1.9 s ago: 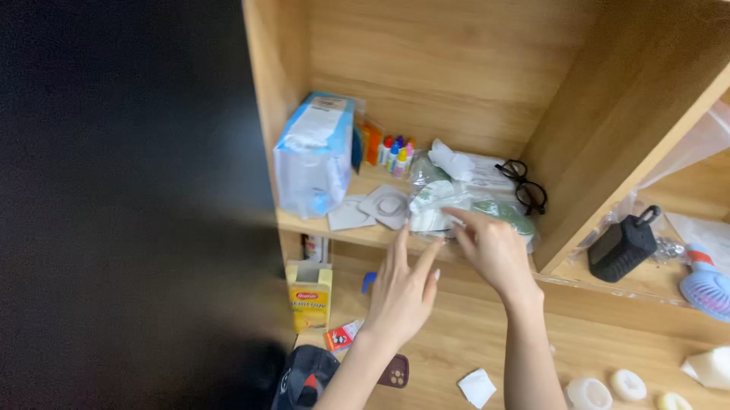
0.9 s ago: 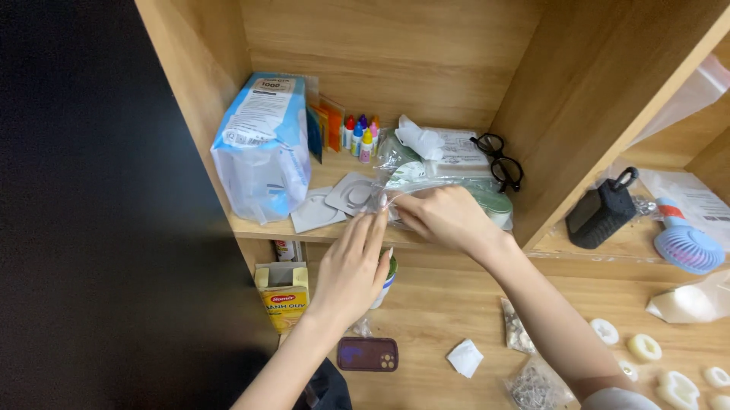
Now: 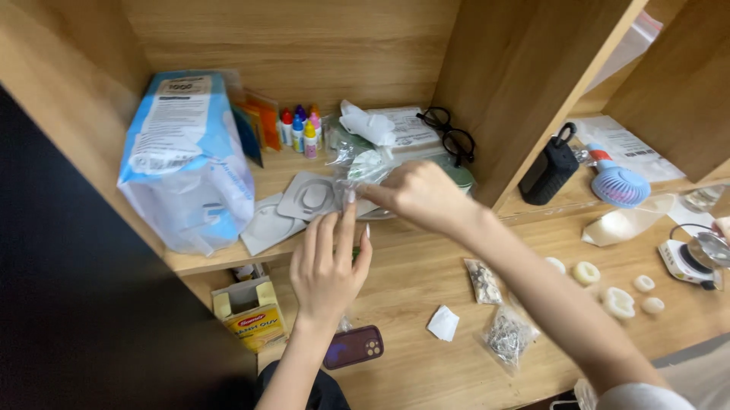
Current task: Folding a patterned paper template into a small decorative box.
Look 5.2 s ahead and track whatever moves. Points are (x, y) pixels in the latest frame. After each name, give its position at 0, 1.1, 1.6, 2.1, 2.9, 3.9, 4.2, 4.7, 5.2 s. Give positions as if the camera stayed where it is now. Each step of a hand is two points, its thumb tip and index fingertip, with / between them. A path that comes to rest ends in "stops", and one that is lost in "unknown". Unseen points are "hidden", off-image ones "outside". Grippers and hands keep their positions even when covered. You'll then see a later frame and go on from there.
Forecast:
green and white leaf-patterned paper template: hidden hidden hidden (389, 187) (392, 201) (424, 218) (438, 249) (474, 380) outside
clear plastic bag of paper templates: (399, 173) (396, 183) (395, 181) (396, 181) (391, 178) (380, 182) (376, 196) (329, 218) (329, 218)
left hand: (362, 228)/(350, 199) (354, 224)/(339, 196) (356, 224)/(341, 197) (367, 219)/(338, 192) (370, 223)/(331, 184) (330, 216)/(319, 212) (318, 218)/(312, 214) (378, 383)/(366, 368) outside
right hand: (383, 204)/(358, 189) (377, 201)/(377, 189) (391, 189)/(385, 181) (386, 196)/(380, 187) (419, 229)/(403, 206) (459, 250)/(443, 227) (473, 278)/(465, 258) outside outside

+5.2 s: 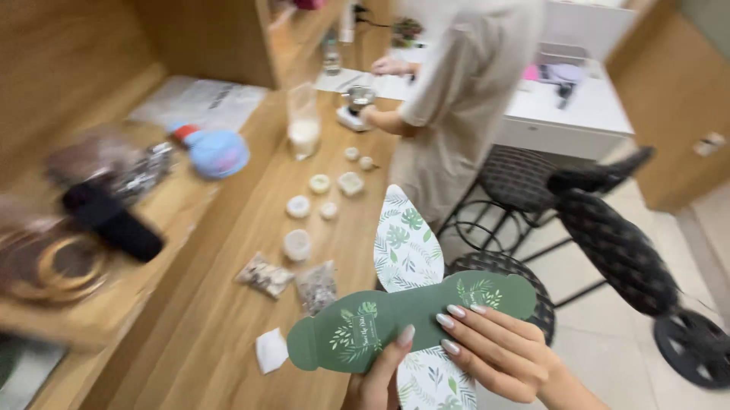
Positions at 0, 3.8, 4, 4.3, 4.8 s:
green and white leaf-patterned paper template: (416, 319) (634, 108) (617, 85) (587, 82) (536, 88)
small black handheld torch: hidden (574, 124) (574, 124) (574, 124) (581, 108)
left hand: (389, 369)/(388, 348) (635, 105)/(630, 108) (621, 85)/(612, 90) (590, 81)/(581, 86) (537, 87)/(532, 90)

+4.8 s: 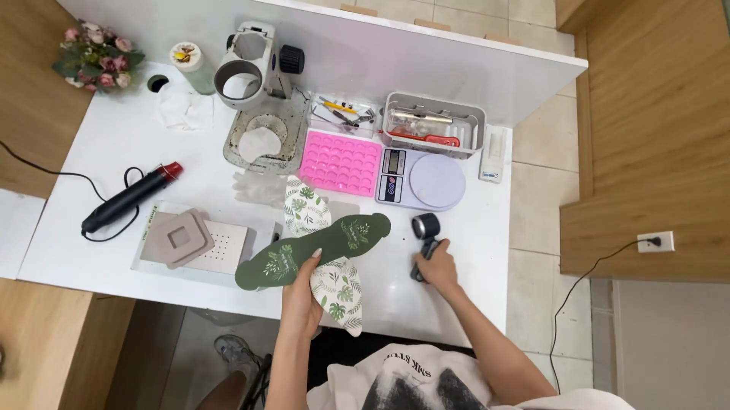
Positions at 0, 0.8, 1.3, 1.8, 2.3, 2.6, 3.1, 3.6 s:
green and white leaf-patterned paper template: (319, 247) (357, 226) (386, 206) (350, 198) (334, 204) (350, 190) (367, 202) (372, 198)
green and white leaf-patterned paper template: hidden (335, 244) (321, 230) (325, 215) (318, 219) (324, 215) (324, 225) (324, 225)
small black handheld torch: (425, 243) (432, 269) (432, 269) (432, 269) (432, 269) (432, 269) (432, 269) hidden
left hand: (316, 254)/(317, 242) (353, 264)/(354, 244) (328, 244)/(323, 229) (320, 225)/(326, 219) (313, 240)/(314, 228) (309, 239)/(311, 228) (386, 226)/(317, 183) (403, 233)/(324, 162)
right hand: (416, 252)/(438, 247) (415, 219)/(412, 220) (447, 216)/(440, 212) (407, 210)/(405, 212) (379, 204)/(388, 211) (402, 193)/(403, 201) (440, 210)/(447, 211) (399, 257)/(404, 228)

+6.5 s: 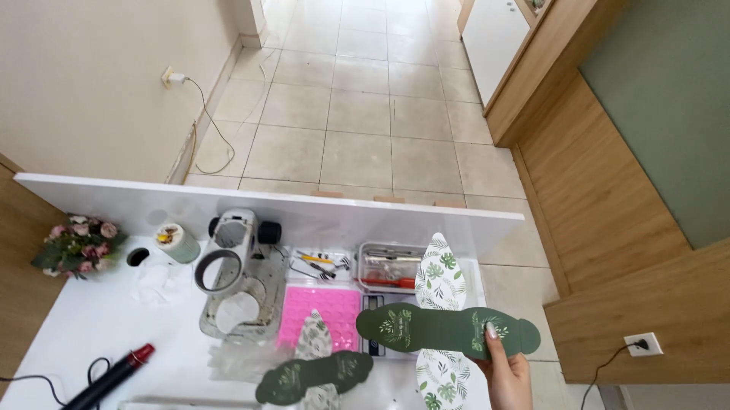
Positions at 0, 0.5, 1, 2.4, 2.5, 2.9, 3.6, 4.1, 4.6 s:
green and white leaf-patterned paper template: (443, 329) (410, 296) (385, 301) (327, 398) (334, 396) (309, 406) outside outside outside
right hand: (494, 333)/(477, 330) (459, 297)/(453, 291) (439, 321)/(424, 306) outside/(410, 363) outside/(388, 374) outside outside outside outside

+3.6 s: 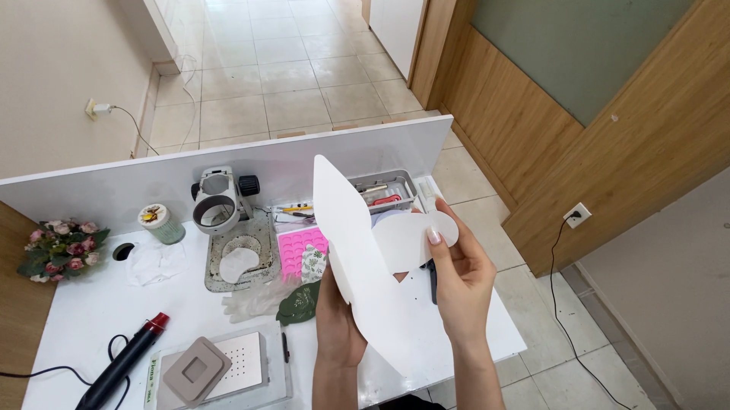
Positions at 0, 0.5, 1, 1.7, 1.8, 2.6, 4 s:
green and white leaf-patterned paper template: (365, 262) (365, 258) (370, 248) (324, 241) (320, 243) (339, 254) (359, 303)
left hand: (328, 264)/(352, 238) (331, 261)/(361, 243) (310, 273)/(288, 238) (334, 260)/(332, 237) (314, 258)/(321, 242) (346, 264)/(350, 248) (282, 280)/(251, 245)
right hand: (433, 234)/(438, 205) (441, 233)/(428, 226) (447, 230)/(435, 230) (390, 266)/(400, 247) (388, 264)/(400, 242) (368, 269)/(364, 236) (408, 258)/(406, 244)

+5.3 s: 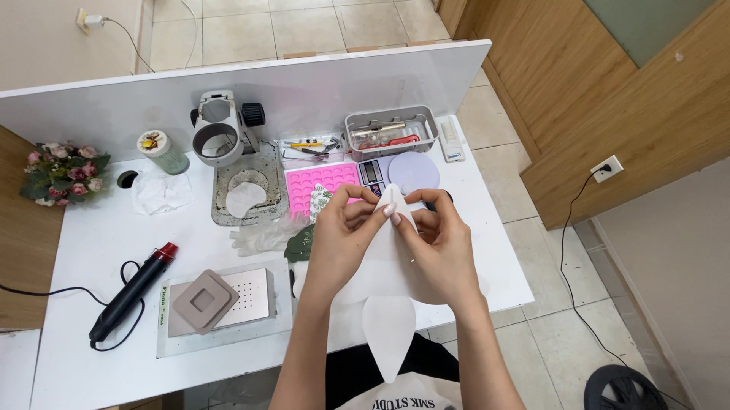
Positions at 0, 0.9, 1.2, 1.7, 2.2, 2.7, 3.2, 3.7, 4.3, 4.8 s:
green and white leaf-patterned paper template: (389, 277) (376, 284) (369, 283) (379, 285) (378, 292) (374, 302) (366, 326) (349, 334) (342, 335) (325, 315)
left hand: (386, 210)/(381, 204) (366, 218)/(368, 210) (357, 221)/(361, 210) (366, 225)/(367, 217) (372, 227)/(374, 215) (375, 233)/(370, 220) (370, 237)/(364, 222) (350, 248)/(348, 237) (329, 249)/(336, 246) (312, 246)/(312, 243)
right hand: (397, 216)/(408, 202) (384, 226)/(382, 205) (375, 227)/(376, 207) (389, 229)/(383, 213) (396, 226)/(387, 207) (406, 222)/(391, 210) (391, 224)/(378, 214) (370, 229)/(361, 226) (356, 232)/(345, 231) (335, 233)/(334, 231)

